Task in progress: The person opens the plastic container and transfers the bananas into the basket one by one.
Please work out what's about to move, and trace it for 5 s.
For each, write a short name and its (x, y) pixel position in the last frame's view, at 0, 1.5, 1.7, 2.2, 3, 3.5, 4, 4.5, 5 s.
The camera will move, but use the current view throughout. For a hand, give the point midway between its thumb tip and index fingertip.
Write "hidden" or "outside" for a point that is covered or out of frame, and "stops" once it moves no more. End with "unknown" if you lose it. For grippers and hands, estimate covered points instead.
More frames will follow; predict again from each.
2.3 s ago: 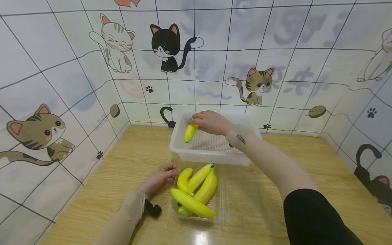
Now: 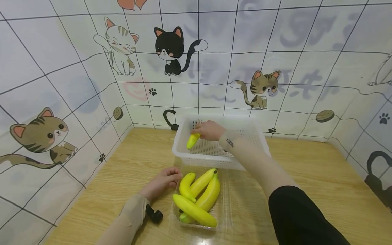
right hand: (198, 136) (199, 143) (200, 144) (201, 143) (207, 147) (201, 148) (202, 142) (199, 137) (201, 163)

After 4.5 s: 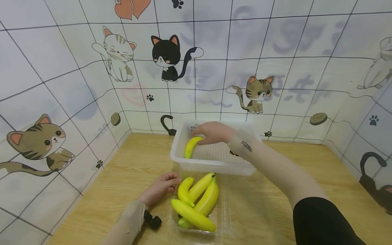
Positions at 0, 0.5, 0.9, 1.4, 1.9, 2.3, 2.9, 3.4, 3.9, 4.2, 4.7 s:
small yellow banana: (183, 191) (183, 191) (183, 191) (183, 191) (182, 193) (183, 193) (184, 193) (187, 194) (190, 195) stops
right hand: (196, 141) (198, 167) (194, 185) (190, 192) (185, 195) (185, 196) (187, 194) (189, 195) stops

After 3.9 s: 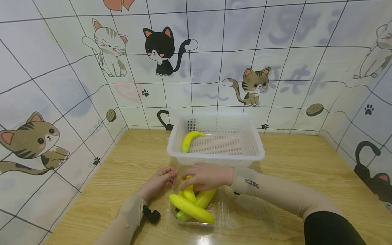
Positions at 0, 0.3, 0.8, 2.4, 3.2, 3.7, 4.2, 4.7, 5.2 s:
small yellow banana: (188, 189) (188, 189) (188, 189) (189, 188) (190, 187) (192, 186) (192, 178) (193, 168) (193, 160)
right hand: (189, 189) (189, 188) (189, 188) (191, 184) (192, 183) (194, 182) (195, 174) (195, 165) (195, 158)

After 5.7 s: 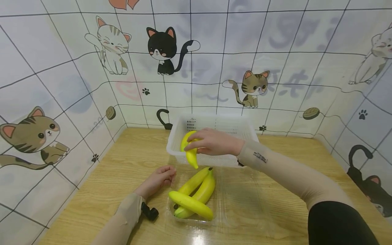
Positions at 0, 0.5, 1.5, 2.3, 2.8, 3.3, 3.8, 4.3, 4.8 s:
small yellow banana: (191, 153) (191, 147) (192, 140) (191, 138) (191, 137) (192, 137) (192, 137) (191, 137) (193, 140)
right hand: (194, 152) (193, 146) (194, 138) (194, 137) (194, 136) (194, 135) (195, 135) (195, 135) (196, 139)

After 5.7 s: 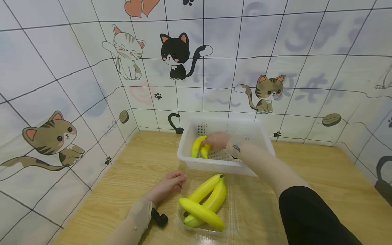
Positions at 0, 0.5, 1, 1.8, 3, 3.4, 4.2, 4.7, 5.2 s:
right hand: (208, 148) (209, 149) (213, 145) (216, 142) (215, 142) (211, 156) (206, 195) (204, 209) (202, 213)

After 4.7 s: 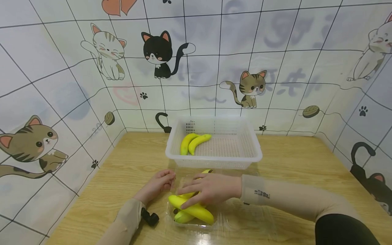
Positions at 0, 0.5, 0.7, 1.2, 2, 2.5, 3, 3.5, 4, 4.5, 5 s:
large yellow banana: (192, 208) (193, 209) (193, 208) (194, 206) (196, 201) (192, 200) (189, 198) (186, 196) (187, 195) (190, 194) (192, 194)
right hand: (193, 205) (191, 209) (191, 209) (192, 203) (193, 193) (191, 192) (192, 190) (189, 193) (191, 191) (194, 191) (197, 191)

